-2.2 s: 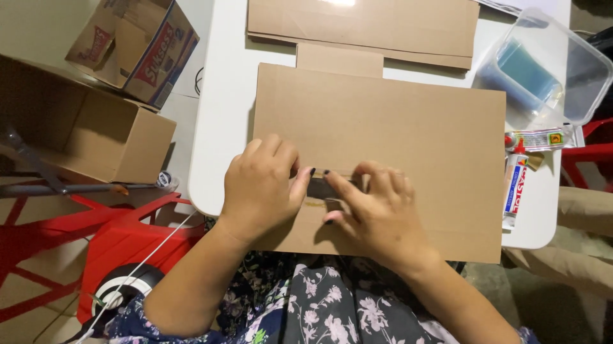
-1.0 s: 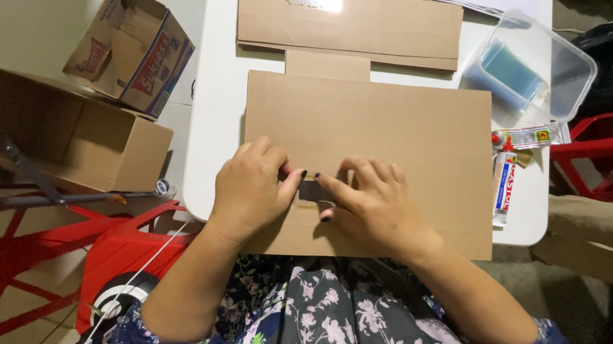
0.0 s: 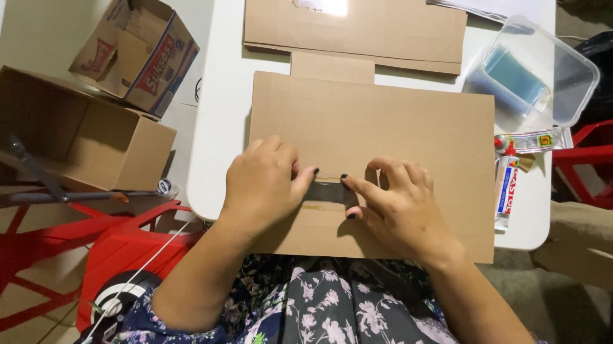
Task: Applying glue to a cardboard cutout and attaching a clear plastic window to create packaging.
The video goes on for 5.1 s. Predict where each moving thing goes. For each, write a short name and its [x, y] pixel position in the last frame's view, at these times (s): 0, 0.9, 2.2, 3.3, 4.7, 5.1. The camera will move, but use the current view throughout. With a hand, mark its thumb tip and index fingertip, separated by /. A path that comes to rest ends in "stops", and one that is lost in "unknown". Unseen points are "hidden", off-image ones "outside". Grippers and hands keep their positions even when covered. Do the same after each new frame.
left hand: [313, 169]/[291, 175] [299, 169]/[287, 173] [301, 168]/[284, 176] [306, 167]/[285, 174] [305, 168]/[286, 175] [355, 178]/[331, 167]
right hand: [349, 210]/[348, 182] [348, 213]/[349, 184] [349, 221]/[349, 184] [322, 220]/[320, 181] [371, 219]/[368, 187] [358, 221]/[358, 195]

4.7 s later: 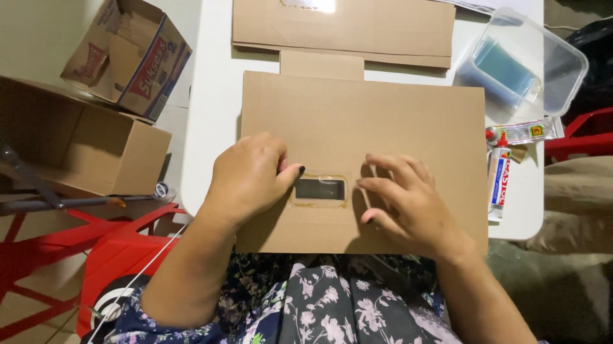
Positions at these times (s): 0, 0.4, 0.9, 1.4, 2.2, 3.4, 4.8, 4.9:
left hand: [297, 166]/[278, 174] [347, 174]/[323, 164] [351, 176]/[322, 165] [350, 177]/[324, 162] [347, 185]/[325, 165] [349, 193]/[323, 166] [345, 188]/[323, 166] [346, 187]/[322, 168]
right hand: [363, 215]/[360, 183] [351, 217]/[350, 191] [348, 223]/[348, 191] [350, 226]/[348, 198] [349, 236]/[347, 205] stops

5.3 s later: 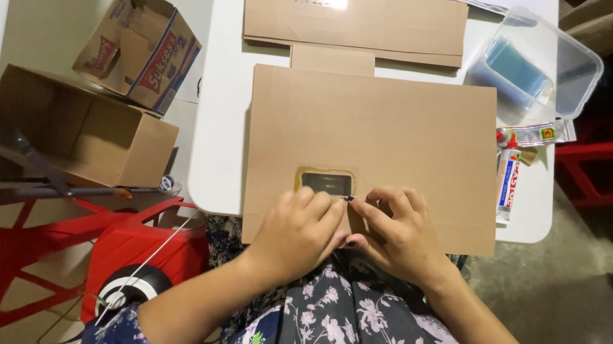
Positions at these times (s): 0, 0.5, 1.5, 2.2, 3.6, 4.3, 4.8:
left hand: [344, 228]/[342, 205] [311, 235]/[296, 202] [309, 245]/[304, 211] [310, 243]/[299, 208] [293, 162]/[288, 154] [292, 198]/[284, 172] [296, 176]/[284, 157]
right hand: [349, 234]/[351, 202] [348, 240]/[355, 203] [349, 246]/[349, 208] [365, 242]/[367, 201] [354, 214]/[350, 177] stops

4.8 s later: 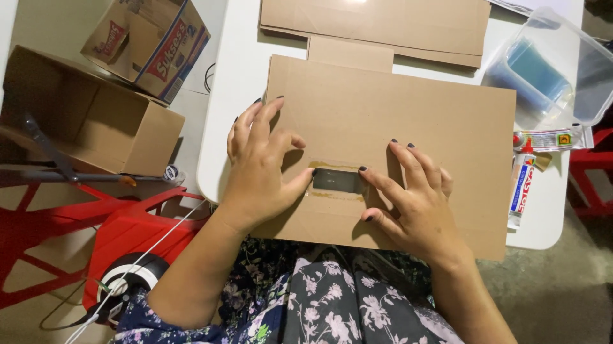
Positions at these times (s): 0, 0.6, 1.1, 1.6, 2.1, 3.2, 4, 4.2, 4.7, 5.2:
cardboard sheet with clear plastic window: [387, 158] [387, 158] [387, 158] [387, 158] [387, 158] [392, 159] [409, 119] outside outside outside
left hand: [310, 171]/[299, 151] [302, 158]/[300, 151] [308, 151]/[299, 142] [309, 152]/[298, 144] [310, 151]/[298, 145] [276, 159]/[256, 113] [248, 131]/[242, 94] [234, 99]/[237, 67] [286, 67]/[279, 41] [298, 91]/[298, 65]
right hand: [364, 213]/[365, 174] [361, 217]/[362, 172] [308, 241]/[310, 193] [314, 243]/[314, 198] [313, 215]/[320, 192] [495, 207]/[524, 205] [531, 179]/[566, 133] [552, 60]/[592, 8] [495, 8]/outside [480, 27]/outside

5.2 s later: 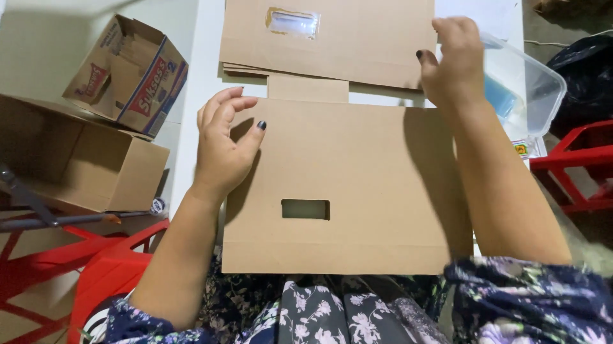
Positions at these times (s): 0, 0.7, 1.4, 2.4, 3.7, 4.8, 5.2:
cardboard sheet with clear plastic window: [328, 26] [327, 58] stops
Castol glue tube with red nozzle: [479, 193] [479, 193] [493, 195] [391, 246] [429, 211] [376, 214] [365, 221]
left hand: [258, 127]/[256, 104] [258, 161]/[226, 116] [260, 173]/[236, 125] [375, 266]/[379, 235] [316, 272]/[324, 212] [301, 238]/[272, 176] [301, 236]/[272, 177]
right hand: [427, 54]/[433, 23] [447, 196]/[467, 163] [482, 207]/[501, 192] [446, 259]/[412, 232] [435, 212]/[435, 201] [363, 216]/[371, 205] [356, 222]/[366, 206]

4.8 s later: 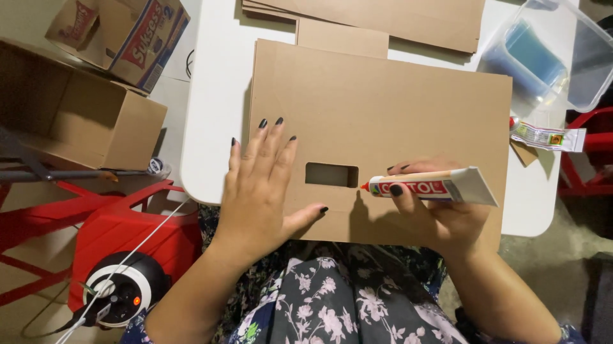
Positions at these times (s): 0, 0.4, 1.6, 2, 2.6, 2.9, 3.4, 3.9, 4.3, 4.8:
Castol glue tube with red nozzle: [426, 186] [416, 195] [418, 176] [420, 188] [364, 179] [339, 178] [333, 164] [331, 173] [333, 162] [347, 153]
right hand: [397, 188]/[405, 178] [389, 194]/[401, 178] [392, 173]/[398, 163] [391, 186]/[404, 172] [341, 187]/[340, 173] [315, 187]/[314, 172] [309, 173]/[310, 160] [309, 180]/[307, 170] [309, 170]/[310, 157] [323, 160]/[324, 149]

